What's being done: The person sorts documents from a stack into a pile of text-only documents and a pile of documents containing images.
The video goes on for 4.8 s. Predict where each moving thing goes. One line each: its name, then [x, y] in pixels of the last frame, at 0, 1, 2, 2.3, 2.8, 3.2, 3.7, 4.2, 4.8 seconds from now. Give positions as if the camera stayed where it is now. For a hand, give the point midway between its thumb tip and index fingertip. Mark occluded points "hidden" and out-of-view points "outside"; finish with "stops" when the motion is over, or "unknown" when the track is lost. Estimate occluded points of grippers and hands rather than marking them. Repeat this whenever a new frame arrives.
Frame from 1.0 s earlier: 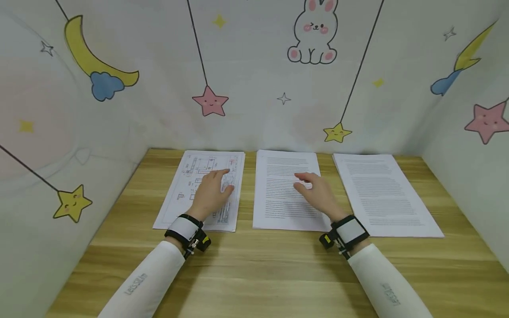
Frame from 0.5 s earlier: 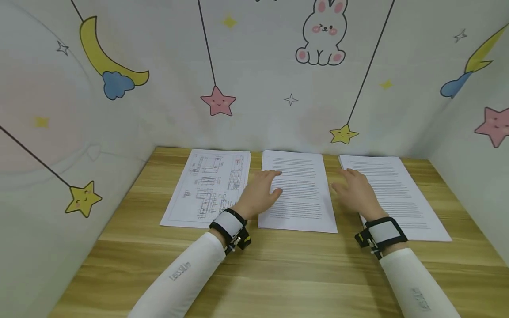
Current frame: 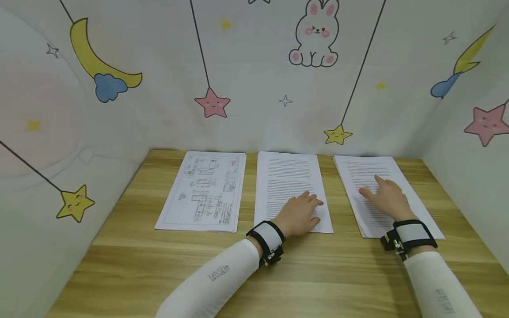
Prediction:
printed text document: [383, 191] [383, 191] [383, 191] [383, 191] [383, 191] [377, 193] [374, 191] [376, 186] [364, 185]
left hand: [315, 209] [358, 239] [356, 232] [355, 234] [358, 238] [358, 239] [357, 234] [345, 203] [328, 189]
right hand: [362, 182] [389, 198] [384, 199] [386, 199] [387, 203] [387, 201] [386, 194] [381, 194] [368, 192]

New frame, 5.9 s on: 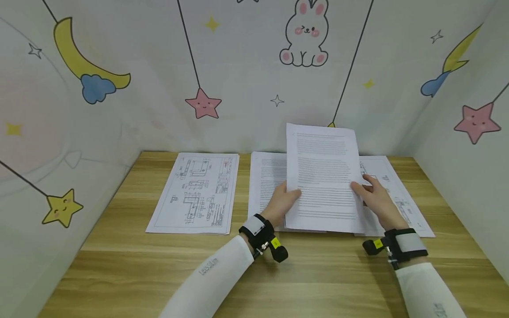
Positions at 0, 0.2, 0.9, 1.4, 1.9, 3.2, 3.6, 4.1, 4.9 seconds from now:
printed text document: [323, 178] [321, 174] [292, 177] [285, 183] [284, 189] stops
left hand: [295, 185] [290, 183] [264, 183] [257, 187] [257, 191] [255, 190] [263, 190] [294, 196] [327, 208]
right hand: [352, 177] [350, 170] [314, 172] [301, 181] [304, 186] [306, 196] [311, 189] [328, 185] [374, 185]

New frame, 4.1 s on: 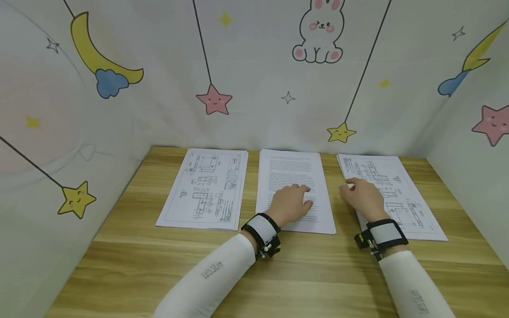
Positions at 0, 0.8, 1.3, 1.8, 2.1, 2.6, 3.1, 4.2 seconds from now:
left hand: [304, 195] [337, 208] [352, 231] [359, 238] [359, 239] [358, 237] [360, 229] [355, 205]
right hand: [338, 184] [385, 186] [393, 197] [394, 200] [391, 201] [389, 199] [387, 199] [385, 201]

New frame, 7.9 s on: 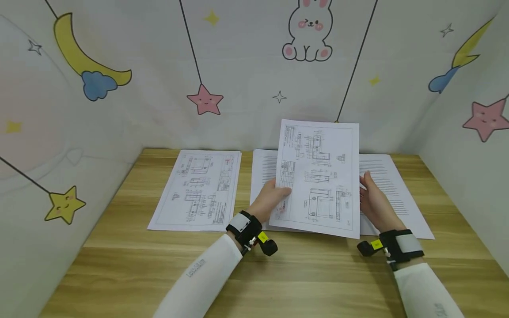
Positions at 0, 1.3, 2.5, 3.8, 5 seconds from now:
technical drawing sheet: [317, 178] [260, 176] [208, 181] [201, 189] [198, 189]
left hand: [287, 184] [235, 179] [178, 184] [168, 188] [212, 176]
right hand: [353, 171] [278, 188] [230, 198] [221, 204] [296, 179]

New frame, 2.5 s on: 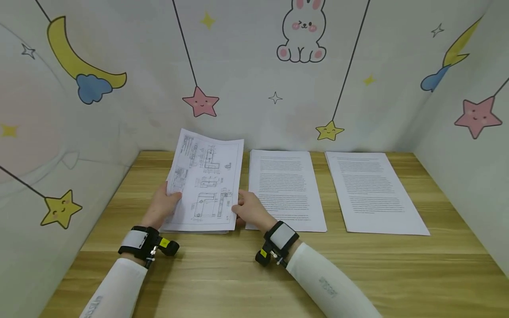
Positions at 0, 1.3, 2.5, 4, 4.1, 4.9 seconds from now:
technical drawing sheet: [205, 182] [199, 190] stops
left hand: [175, 186] [165, 190] [209, 177] [319, 219] [325, 222] [347, 233]
right hand: [227, 199] [218, 205] [293, 178] [371, 184] [375, 186] [386, 199]

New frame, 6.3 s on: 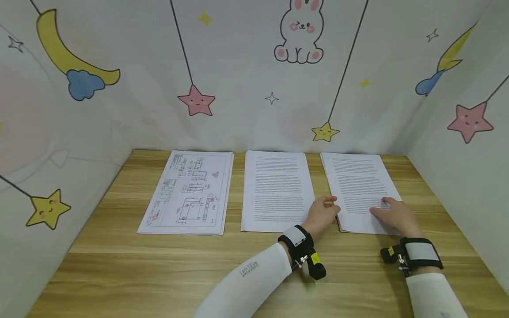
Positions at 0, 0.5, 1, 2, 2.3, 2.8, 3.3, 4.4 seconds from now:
printed text document: [363, 191] [362, 192] [363, 192] [363, 186] [360, 185] [360, 181] [355, 182] [326, 181]
left hand: [333, 202] [338, 202] [343, 204] [332, 203] [328, 201] [311, 186] [302, 178] [300, 187]
right hand: [373, 206] [373, 206] [371, 205] [398, 189] [380, 195] [375, 196] [370, 195] [362, 182]

